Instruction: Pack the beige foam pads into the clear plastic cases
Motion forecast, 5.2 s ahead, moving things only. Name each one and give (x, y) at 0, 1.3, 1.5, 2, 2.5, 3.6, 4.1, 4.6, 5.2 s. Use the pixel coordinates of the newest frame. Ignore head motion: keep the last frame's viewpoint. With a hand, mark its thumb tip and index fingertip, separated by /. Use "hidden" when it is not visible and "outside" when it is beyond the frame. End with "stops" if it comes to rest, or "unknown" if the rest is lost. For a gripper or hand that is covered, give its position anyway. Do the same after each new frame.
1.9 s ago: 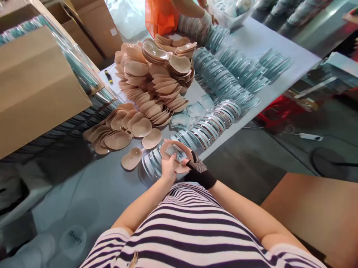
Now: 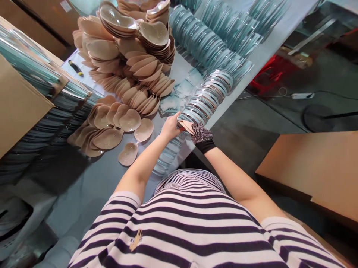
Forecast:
beige foam pad pair: (136, 142) (136, 142) (136, 142) (137, 142) (135, 143) (168, 179) (169, 175) (168, 165) (169, 151)
left hand: (183, 129)/(181, 113) (187, 131)/(185, 118) (189, 129)/(187, 117) (141, 144)/(138, 143) (137, 137)/(137, 143) (176, 170)/(176, 170) (174, 165)/(177, 156) (166, 149)/(176, 149) (168, 148)/(172, 141)
right hand: (192, 133)/(192, 126) (189, 133)/(187, 132) (190, 132)/(189, 130) (188, 131)/(186, 129) (184, 133)/(184, 126) (176, 169)/(177, 164) (175, 160)/(177, 158) (167, 148)/(161, 132) (166, 111)/(164, 106)

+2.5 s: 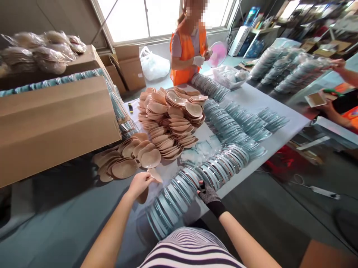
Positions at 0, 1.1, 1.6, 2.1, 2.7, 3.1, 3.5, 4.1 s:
beige foam pad pair: (149, 183) (177, 255) (178, 248) (178, 230) (183, 209) (174, 195) (175, 202) (172, 202)
small white sachet: hidden hidden hidden hidden (186, 158) (185, 156) (183, 164) (178, 183)
left hand: (152, 178)/(149, 183) (190, 240)/(186, 239) (184, 231)/(187, 218) (180, 205)/(189, 210) (184, 206)/(186, 197) (174, 193)/(175, 188) (172, 195)/(171, 187) (170, 193)/(171, 187)
right hand: (197, 190)/(197, 183) (188, 239)/(188, 231) (193, 226)/(193, 223) (184, 205)/(181, 184) (186, 163)/(184, 157) (191, 157)/(190, 157) unknown

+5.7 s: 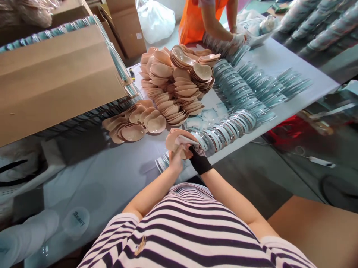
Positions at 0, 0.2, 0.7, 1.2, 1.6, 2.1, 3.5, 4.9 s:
beige foam pad pair: (180, 143) (183, 144) (204, 138) (207, 161) (209, 160) (206, 162) (193, 152) (197, 145)
small white sachet: (187, 141) (188, 144) (206, 139) hidden hidden hidden hidden hidden
left hand: (180, 143)/(175, 138) (173, 136)/(172, 126) (180, 133)/(181, 130) (191, 152)/(192, 147) (194, 155)/(194, 147) (195, 155)/(191, 150) (189, 157)/(192, 137) (194, 160)/(200, 147)
right hand: (189, 143)/(186, 138) (190, 146)/(187, 140) (209, 145)/(207, 138) (211, 168)/(215, 160) (213, 167)/(218, 160) (209, 170)/(214, 160) (198, 157)/(199, 154) unknown

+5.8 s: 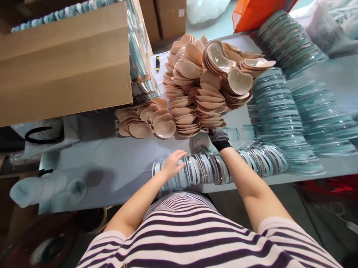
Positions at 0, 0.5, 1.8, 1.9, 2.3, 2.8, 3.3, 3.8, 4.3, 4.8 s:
beige foam pad pair: (152, 130) (152, 130) (168, 152) (171, 158) (147, 189) (149, 203) (137, 203) (142, 194) (153, 177) (156, 182)
small white sachet: (202, 139) (161, 167) (177, 156) (182, 163) (159, 203) (157, 209) (164, 205) (158, 190) (152, 175) (157, 180)
left hand: (185, 162)/(187, 153) (158, 164)/(158, 164) (155, 160)/(158, 159) (152, 163)/(153, 165) (153, 188)/(148, 192) (150, 199)/(145, 198) (134, 202)/(151, 193) (142, 181)/(144, 187) (149, 175)/(158, 172) (154, 178)/(163, 166)
right hand: (207, 132)/(207, 133) (159, 160)/(158, 160) (178, 148)/(177, 144) (183, 153)/(180, 148) (159, 193)/(159, 187) (156, 199)/(157, 193) (162, 199)/(162, 196) unknown

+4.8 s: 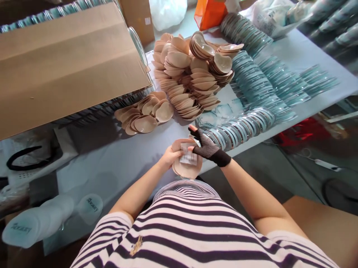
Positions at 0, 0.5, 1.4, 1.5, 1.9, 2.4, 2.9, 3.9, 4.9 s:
beige foam pad pair: (186, 159) (186, 148) (188, 155) (189, 155) (200, 157) (218, 168) (207, 167) (202, 155) (203, 156)
small white sachet: (189, 154) (188, 147) (190, 153) (191, 155) (201, 160) hidden hidden hidden hidden
left hand: (187, 151)/(188, 143) (180, 147)/(168, 133) (184, 152)/(186, 145) (185, 154)/(187, 145) (193, 158)/(190, 145) (196, 161)/(202, 150) (199, 159)/(197, 155) (198, 161)/(200, 158) (200, 163)/(198, 160)
right hand: (188, 149)/(188, 128) (194, 149)/(191, 143) (197, 155)/(193, 148) (193, 156)/(192, 150) (209, 163)/(207, 159) (221, 174)/(225, 171) (211, 177)/(212, 168) (202, 158)/(204, 153) unknown

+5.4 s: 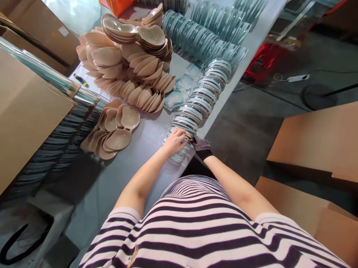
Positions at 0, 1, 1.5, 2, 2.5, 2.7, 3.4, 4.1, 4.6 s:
beige foam pad pair: (125, 129) (125, 129) (126, 129) (144, 116) (139, 134) (125, 152) (143, 169) (144, 175) (150, 174)
left hand: (187, 142)/(188, 140) (181, 136)/(183, 135) (132, 131)/(129, 130) (144, 124)/(140, 131) (143, 152)/(138, 164) (138, 171)/(135, 184) (148, 170)/(154, 167) (153, 166)/(158, 167) (156, 164)/(159, 170)

